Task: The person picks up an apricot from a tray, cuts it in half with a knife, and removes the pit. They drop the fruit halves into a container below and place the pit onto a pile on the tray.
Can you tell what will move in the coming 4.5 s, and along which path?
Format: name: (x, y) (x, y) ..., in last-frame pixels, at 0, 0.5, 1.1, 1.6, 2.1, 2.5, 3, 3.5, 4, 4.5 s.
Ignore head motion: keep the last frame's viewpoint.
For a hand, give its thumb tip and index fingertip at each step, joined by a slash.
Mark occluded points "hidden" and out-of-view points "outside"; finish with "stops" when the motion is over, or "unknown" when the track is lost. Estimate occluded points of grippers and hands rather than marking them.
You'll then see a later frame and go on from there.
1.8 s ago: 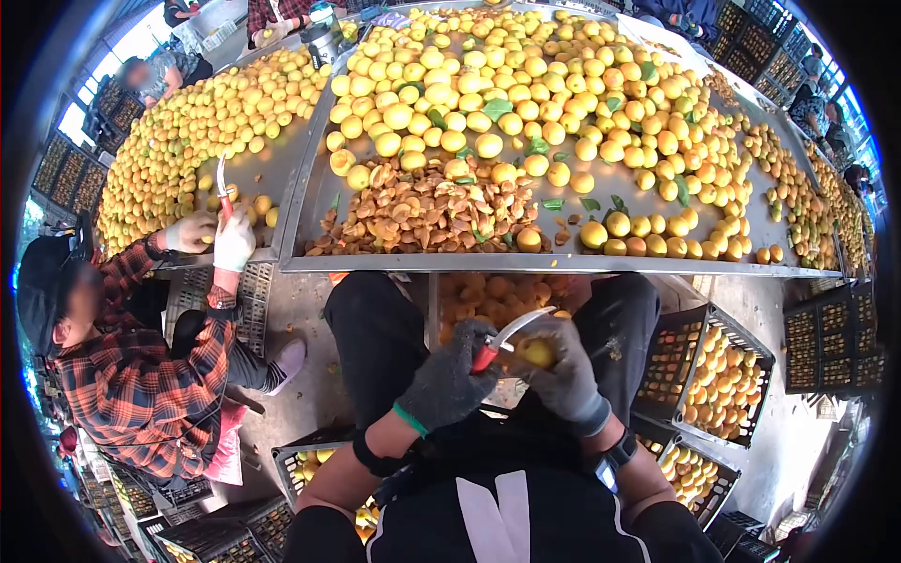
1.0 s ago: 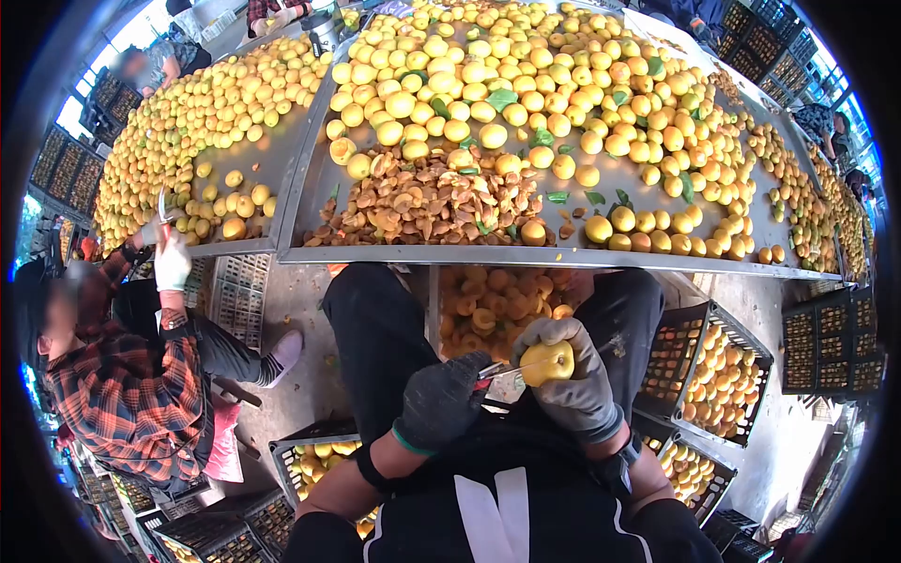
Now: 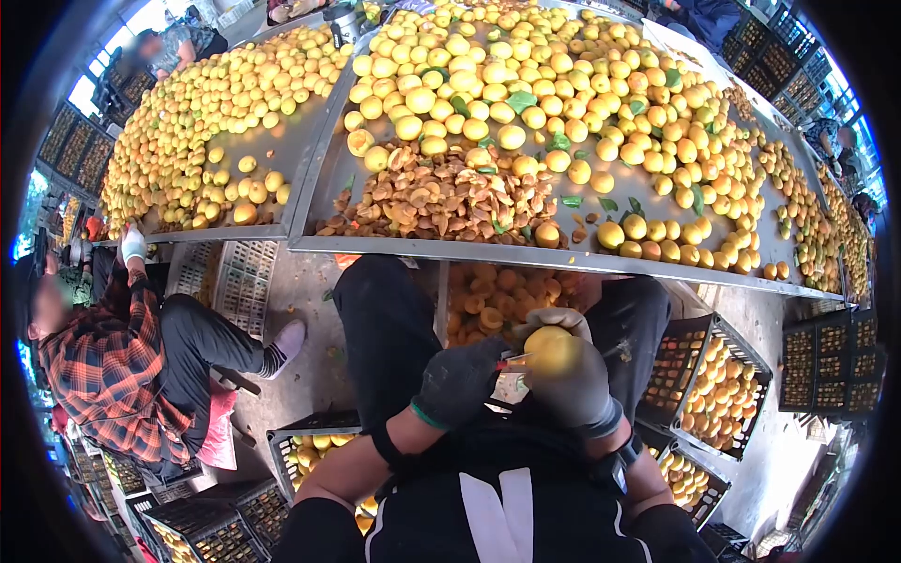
red-handled curved knife: (504, 363) (507, 349) (512, 338) (506, 334) (513, 347) (512, 350) (511, 354) (510, 358) (509, 354) (508, 350)
yellow apricot: (549, 350) (544, 335) (540, 321) (530, 322) (539, 331) (530, 332) stops
left hand: (493, 369)/(499, 344) (504, 362)/(493, 327) (506, 352)/(500, 328) (490, 344)/(497, 310) (513, 357)/(527, 303) (510, 355)/(517, 294) (509, 357)/(523, 298) (513, 363)/(532, 306) (525, 366)/(536, 306) (530, 360)/(534, 303)
right hand: (523, 382)/(541, 321) (530, 359)/(540, 306) (557, 317)/(528, 303) (548, 312)/(520, 309) (532, 344)/(533, 308) (518, 343)/(511, 316) (535, 342)/(528, 312) (533, 355)/(532, 309) (516, 352)/(528, 313) (524, 353)/(532, 314)

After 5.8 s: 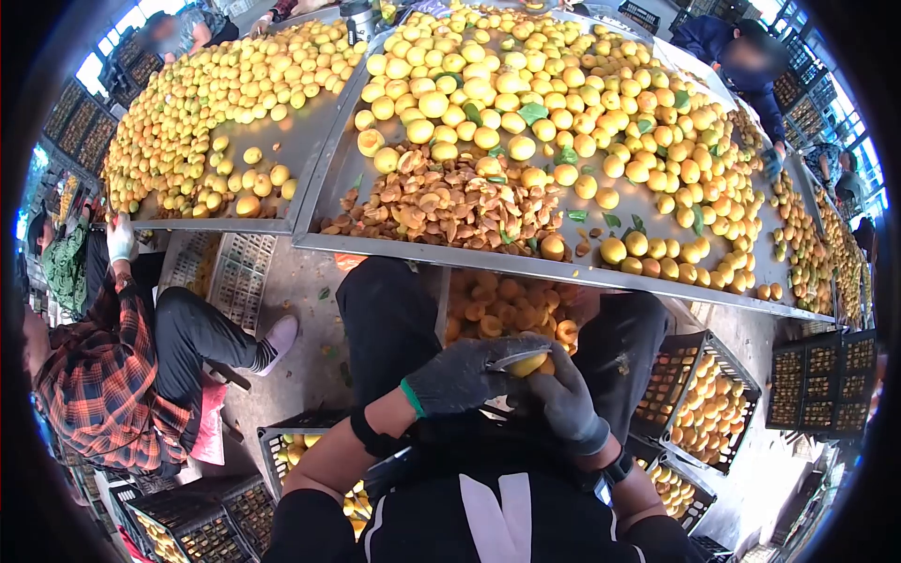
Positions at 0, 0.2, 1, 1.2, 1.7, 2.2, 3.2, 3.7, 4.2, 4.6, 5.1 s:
red-handled curved knife: (501, 363) (502, 358) (498, 358) (495, 357) (483, 335) (464, 336) (473, 335) (437, 354) (459, 329) (436, 312) (416, 313)
yellow apricot: (529, 362) (533, 356) (532, 352) (525, 358) (532, 335) (553, 338) (525, 315) (521, 256) (516, 374) (497, 394) (532, 287)
left hand: (523, 386)/(541, 335) (521, 381)/(534, 333) (533, 382)/(534, 330) (527, 391)/(533, 336) (529, 346)/(528, 311) (485, 310)/(495, 290) (508, 320)/(513, 314) (464, 329)/(470, 332) (492, 331)/(493, 326) (482, 305)/(484, 297) (445, 299)/(454, 293)
right hand: (532, 378)/(523, 343) (533, 373)/(527, 330) (538, 358)/(535, 321) (530, 364)/(527, 331) (531, 342)/(534, 319) (548, 329)/(543, 313) (543, 284)/(517, 281) (547, 212)/(504, 237) (505, 365)/(497, 352) (478, 414)/(479, 361) (510, 288)/(527, 266)

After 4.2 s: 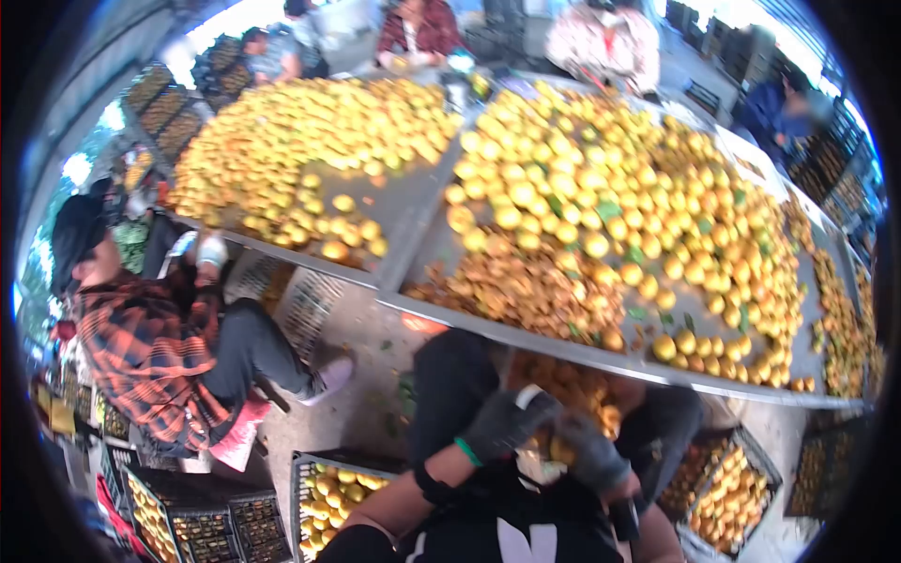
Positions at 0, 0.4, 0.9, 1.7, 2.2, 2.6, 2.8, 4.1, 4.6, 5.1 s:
red-handled curved knife: (524, 404) (512, 388) (492, 385) (501, 377) (515, 429) (497, 379) (512, 392) (518, 404) (524, 402) (525, 386)
yellow apricot: (563, 449) (547, 463) (594, 377) (561, 402) (531, 484) (563, 431) (557, 439) (551, 454) (555, 454) (553, 462)
left hand: (552, 410)/(554, 406) (553, 387)/(554, 381) (520, 378)/(527, 373) (540, 372)/(545, 363) (541, 378)/(558, 370) (506, 347)/(514, 362) (514, 362)/(530, 361) (513, 373)/(530, 373) (520, 376)/(537, 380) (521, 349)/(543, 364)
right hand: (555, 440)/(550, 428) (528, 478)/(537, 433) (575, 376)/(592, 358) (557, 394)/(544, 377) (530, 463)/(513, 472) (578, 427)/(560, 406) (569, 440)/(557, 416) (542, 459)/(547, 436) (545, 458)/(552, 435) (540, 466)/(547, 450)

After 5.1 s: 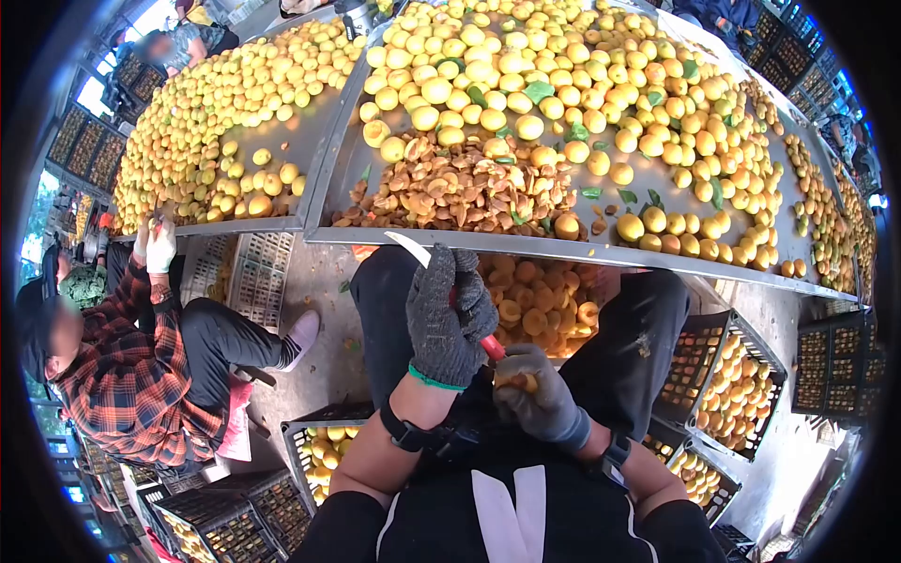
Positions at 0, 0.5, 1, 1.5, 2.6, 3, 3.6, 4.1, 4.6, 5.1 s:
red-handled curved knife: (452, 296) (462, 301) (471, 305) (476, 315) (433, 318) (437, 320) (443, 334) (456, 318) (473, 317) (448, 301)
yellow apricot: (517, 380) (514, 387) (511, 383) (518, 394) (536, 340) (521, 370) (514, 381) (503, 390) (506, 389) (511, 383)
left hand: (437, 252)/(468, 264) (446, 257)/(476, 275) (470, 264)/(492, 281) (470, 266)/(497, 285) (424, 283)/(446, 290) (434, 294)/(457, 297) (453, 315)/(467, 316) (458, 285)/(479, 297) (466, 263)/(486, 279) (439, 250)/(461, 264)
right hand: (504, 387)/(505, 367) (493, 412)/(506, 392) (497, 392)/(501, 371) (497, 419)/(509, 396) (531, 353)/(536, 324) (510, 383)/(517, 343) (494, 397)/(502, 363) (485, 409)/(489, 368) (485, 416)/(497, 360) (502, 408)/(491, 375)

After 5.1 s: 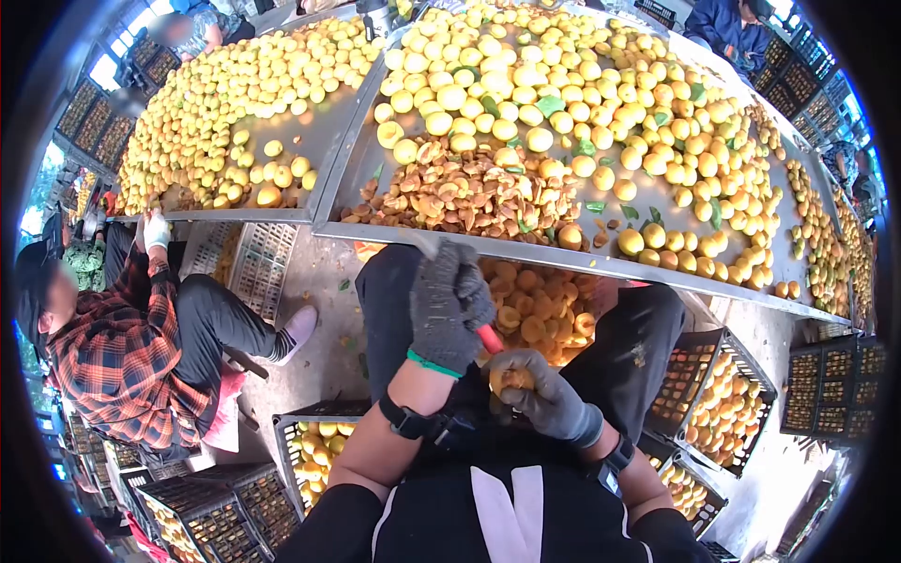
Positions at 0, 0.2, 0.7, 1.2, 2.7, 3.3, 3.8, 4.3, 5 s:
red-handled curved knife: (456, 296) (412, 280) (434, 303) (443, 302) hidden hidden (482, 331) (471, 335) (515, 318)
yellow apricot: (512, 380) (539, 353) (530, 219) (541, 258) hidden hidden hidden hidden hidden
small orange apricot: hidden hidden hidden hidden (734, 183) (712, 295) (602, 523) hidden hidden
left hand: (451, 246)/(471, 260) (380, 228)/(405, 242) (420, 262)/(435, 275) (430, 265)/(446, 279) (469, 289)/(462, 307) (452, 270)/(451, 293) (497, 292)/(502, 317) (497, 300)/(498, 312) (504, 275)/(514, 287)
right hand: (502, 403)/(493, 371) (553, 345)/(529, 333) (542, 198)/(521, 196) (535, 237)/(523, 220) (733, 197)/(751, 179) (718, 301)/(714, 285) (606, 519)/(603, 517) (641, 499)/(643, 497) (732, 206)/(749, 199)

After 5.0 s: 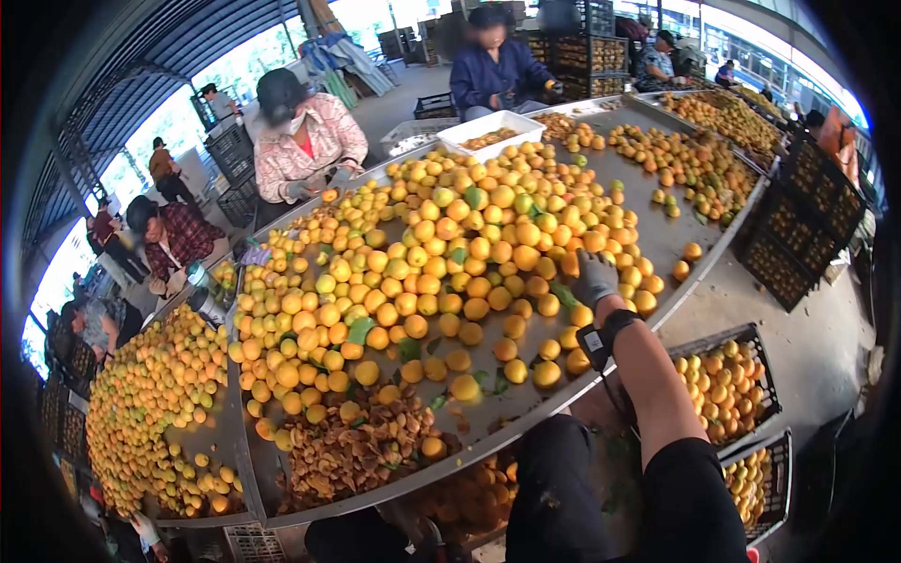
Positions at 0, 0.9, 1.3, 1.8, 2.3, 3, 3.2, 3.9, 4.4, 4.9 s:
red-handled curved knife: (429, 531) (425, 534) (388, 549) outside (444, 557) outside outside outside outside outside
large orange apricot: (572, 263) (509, 413) (459, 506) (464, 518) (454, 543) (424, 546) outside outside outside outside
left hand: (399, 507)/(413, 510) (435, 530)/(438, 532) (401, 541)/(396, 531) (444, 558)/(452, 547) (446, 560)/(427, 535) outside/(399, 558) outside outside outside outside
right hand: (566, 279)/(580, 252) (519, 430)/(501, 393) (449, 528)/(452, 490) (484, 507)/(446, 499) (445, 555)/(437, 537) outside/(406, 527) outside/(382, 552) outside outside outside

